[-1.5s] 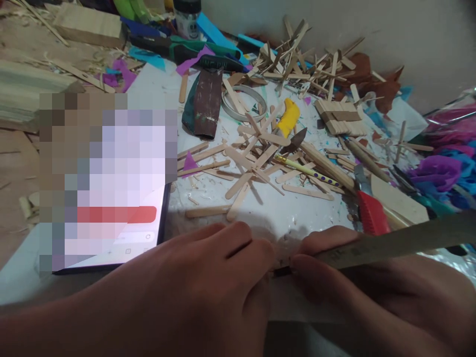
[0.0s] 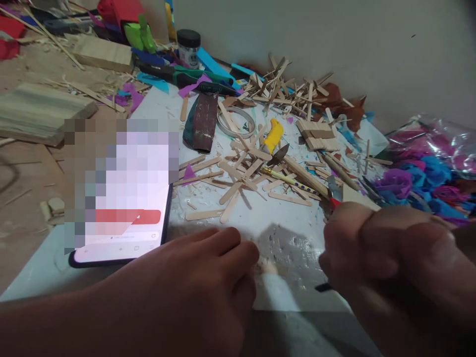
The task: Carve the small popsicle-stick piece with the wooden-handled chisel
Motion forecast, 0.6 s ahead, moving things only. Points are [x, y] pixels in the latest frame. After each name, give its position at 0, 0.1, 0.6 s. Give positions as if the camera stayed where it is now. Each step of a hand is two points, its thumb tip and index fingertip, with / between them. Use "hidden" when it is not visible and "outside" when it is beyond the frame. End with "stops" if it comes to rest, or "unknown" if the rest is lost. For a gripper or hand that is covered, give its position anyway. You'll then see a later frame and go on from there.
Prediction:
wooden-handled chisel: [375, 224] [393, 225] [385, 231]
left hand: [261, 289]/[265, 279] [265, 294]/[265, 281] [241, 292]/[237, 306]

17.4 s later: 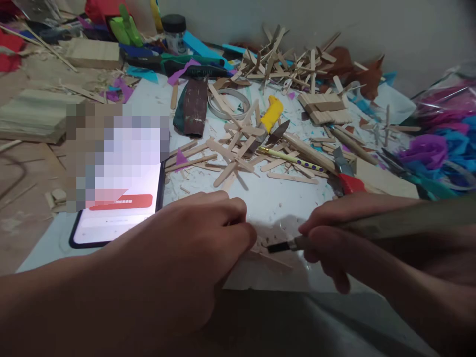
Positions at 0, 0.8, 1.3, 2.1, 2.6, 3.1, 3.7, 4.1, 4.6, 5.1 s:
wooden-handled chisel: [383, 224] [322, 222] [333, 203] [337, 219] [340, 222] [318, 192] [318, 196] [325, 216] [334, 215] [323, 204]
left hand: [234, 237]/[244, 264] [208, 257]/[222, 276] [223, 259]/[235, 267] [220, 261]/[238, 268] [227, 266]/[236, 272] [225, 262]/[241, 260] [223, 266]/[241, 264] [227, 268]/[237, 272] [225, 262]/[235, 268] [216, 252]/[235, 267]
right hand: [298, 218]/[316, 248] [208, 225]/[249, 233] [247, 220]/[275, 264] [260, 223]/[267, 236] [230, 249]/[259, 237] [256, 206]/[268, 244] [262, 204]/[265, 239] [259, 216]/[263, 248] [251, 216]/[260, 252] [264, 204]/[279, 254]

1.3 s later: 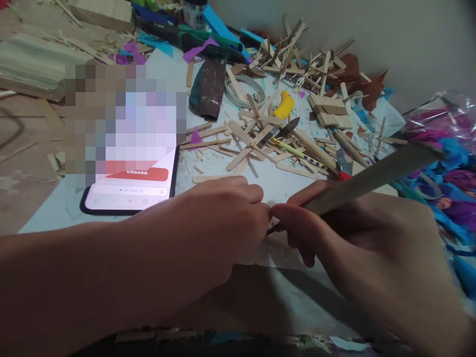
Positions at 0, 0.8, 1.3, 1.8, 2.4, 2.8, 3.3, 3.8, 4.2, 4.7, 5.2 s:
wooden-handled chisel: [356, 186] [359, 200] [361, 202] [340, 177] [339, 181] [347, 197] [358, 196] [344, 188] [354, 198] [373, 189] [392, 211]
small popsicle-stick piece: hidden hidden hidden hidden hidden hidden hidden hidden hidden [275, 240] [268, 229]
left hand: [228, 240]/[244, 246] [225, 242]/[246, 248] [233, 247]/[244, 251] [230, 243]/[247, 241] [228, 247]/[248, 244] [231, 248]/[245, 251] [229, 243]/[243, 247] [222, 234]/[242, 247] [220, 225]/[243, 250] [224, 235]/[247, 250] [230, 241]/[244, 241]
right hand: [266, 200]/[289, 241] [283, 202]/[280, 218] [250, 225]/[271, 219] [274, 189]/[281, 224] [280, 188]/[279, 220] [277, 198]/[279, 226] [270, 197]/[277, 229] [283, 186]/[292, 234] [279, 198]/[284, 233] [318, 180]/[304, 219] [306, 211]/[318, 214]

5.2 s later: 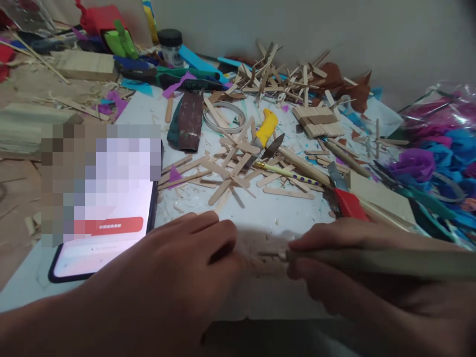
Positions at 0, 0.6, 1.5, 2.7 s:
wooden-handled chisel: [379, 262] [342, 265] [326, 229] [354, 251]
left hand: [218, 284]/[231, 284] [219, 271]/[227, 281] [215, 263]/[230, 287] [213, 259]/[223, 287]
right hand: [289, 254]/[298, 263] [279, 262]/[269, 259] [257, 238]/[296, 291] [272, 254]/[278, 261]

